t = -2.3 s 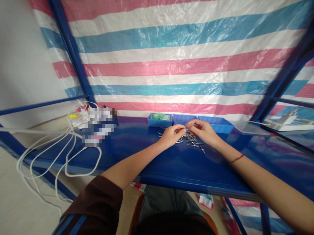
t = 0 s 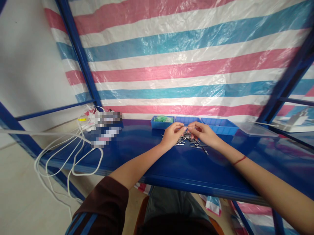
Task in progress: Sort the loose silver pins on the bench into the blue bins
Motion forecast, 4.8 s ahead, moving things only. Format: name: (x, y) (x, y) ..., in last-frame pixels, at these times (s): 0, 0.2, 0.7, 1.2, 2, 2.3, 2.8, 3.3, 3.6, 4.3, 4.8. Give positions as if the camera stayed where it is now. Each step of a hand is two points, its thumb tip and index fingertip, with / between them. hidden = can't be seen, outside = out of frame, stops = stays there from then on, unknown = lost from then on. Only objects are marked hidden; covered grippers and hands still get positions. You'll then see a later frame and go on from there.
silver pin: (186, 127) (186, 128) (186, 127) (193, 122) hidden hidden hidden hidden hidden hidden hidden
silver pin: hidden hidden hidden hidden hidden hidden hidden (187, 131) (186, 132) (195, 120) hidden
left hand: (186, 129)/(184, 127) (184, 127)/(184, 128) (185, 127)/(185, 128) (186, 132)/(185, 126) (185, 143)/(183, 141) (184, 143)/(184, 143) (187, 133)/(189, 132) (187, 133)/(187, 134) (188, 135)/(188, 135) (187, 138)/(185, 132) (185, 142)/(184, 143)
right hand: (187, 128)/(188, 130) (186, 129)/(187, 133) (187, 128)/(188, 130) (194, 123)/(195, 125) (204, 125)/(203, 125) (194, 133)/(193, 136) (186, 137)/(185, 137) (189, 130)/(189, 130) (187, 132)/(187, 131) (199, 123)/(199, 127) (219, 119)/(217, 125)

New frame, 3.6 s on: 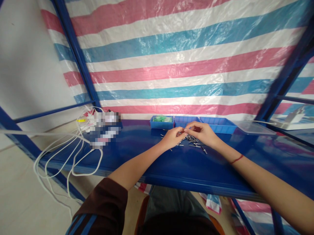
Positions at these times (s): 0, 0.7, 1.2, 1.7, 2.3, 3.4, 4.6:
silver pin: (185, 131) (194, 119) hidden hidden hidden hidden hidden
silver pin: hidden hidden hidden (186, 131) (187, 132) (198, 119) hidden
left hand: (187, 134)/(186, 134) (186, 137)/(184, 131) (184, 141)/(183, 142) (185, 132)/(185, 133) (188, 134)/(187, 135) (188, 139)/(188, 133) (186, 139)/(186, 140)
right hand: (185, 131)/(186, 131) (197, 123)/(197, 127) (217, 118)/(216, 124) (189, 132)/(187, 130) (186, 130)/(187, 131) (198, 122)/(198, 125) (187, 134)/(185, 136)

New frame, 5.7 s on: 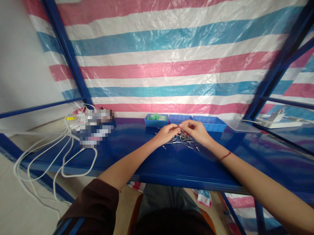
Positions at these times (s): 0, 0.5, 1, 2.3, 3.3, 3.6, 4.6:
silver pin: (179, 127) (176, 125) (210, 116) hidden hidden hidden hidden
left hand: (180, 129)/(181, 130) (178, 127)/(177, 126) (173, 128)/(173, 127) (173, 127)/(173, 133) (177, 127)/(178, 127) (176, 126)/(174, 126) (173, 126)/(174, 127)
right hand: (180, 127)/(180, 128) (181, 127)/(179, 127) (206, 117)/(206, 120) (175, 132)/(175, 131) (175, 123)/(176, 125) (174, 124)/(173, 124) (183, 131)/(182, 132)

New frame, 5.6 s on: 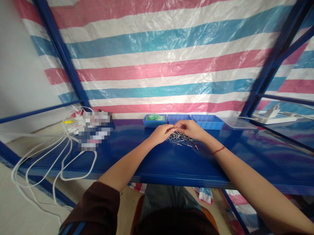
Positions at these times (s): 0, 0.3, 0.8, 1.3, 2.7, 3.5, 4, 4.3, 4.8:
silver pin: hidden hidden hidden hidden hidden (174, 124) (175, 124) (175, 123) (199, 112)
left hand: (175, 130)/(176, 128) (174, 125)/(175, 128) (176, 127)/(177, 129) (173, 125)/(172, 124) (163, 126)/(165, 128) (174, 125)/(174, 125) (174, 124)/(174, 125) (174, 124)/(173, 123) (180, 137)/(181, 132)
right hand: (175, 129)/(175, 129) (176, 126)/(176, 124) (174, 124)/(176, 125) (176, 124)/(175, 125) (183, 133)/(180, 133) (175, 127)/(173, 129) (174, 128)/(175, 132) (176, 125)/(177, 125) (198, 113)/(197, 113)

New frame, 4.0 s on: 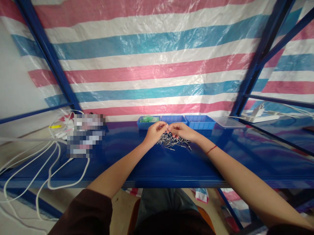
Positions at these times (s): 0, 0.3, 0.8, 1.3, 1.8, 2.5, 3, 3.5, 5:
silver pin: (168, 126) (168, 124) (191, 113) hidden hidden hidden hidden hidden hidden
left hand: (168, 126)/(167, 126) (167, 126)/(167, 125) (173, 139)/(174, 133) (176, 146)/(176, 145) (174, 140)/(173, 141) (168, 130)/(168, 131) (167, 126)/(166, 126) (166, 125)/(165, 125) (174, 143)/(174, 144)
right hand: (168, 129)/(168, 133) (169, 126)/(170, 127) (190, 114)/(189, 114) (190, 117)/(188, 115) (177, 125)/(175, 128) (170, 130)/(169, 131) (168, 130)/(169, 130) (166, 129)/(166, 133) (183, 120)/(182, 115)

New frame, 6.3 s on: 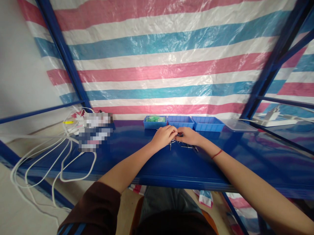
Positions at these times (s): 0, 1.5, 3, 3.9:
right hand: (176, 137)/(174, 137) (194, 111)/(195, 112) (181, 129)/(179, 130) (180, 127)/(178, 124)

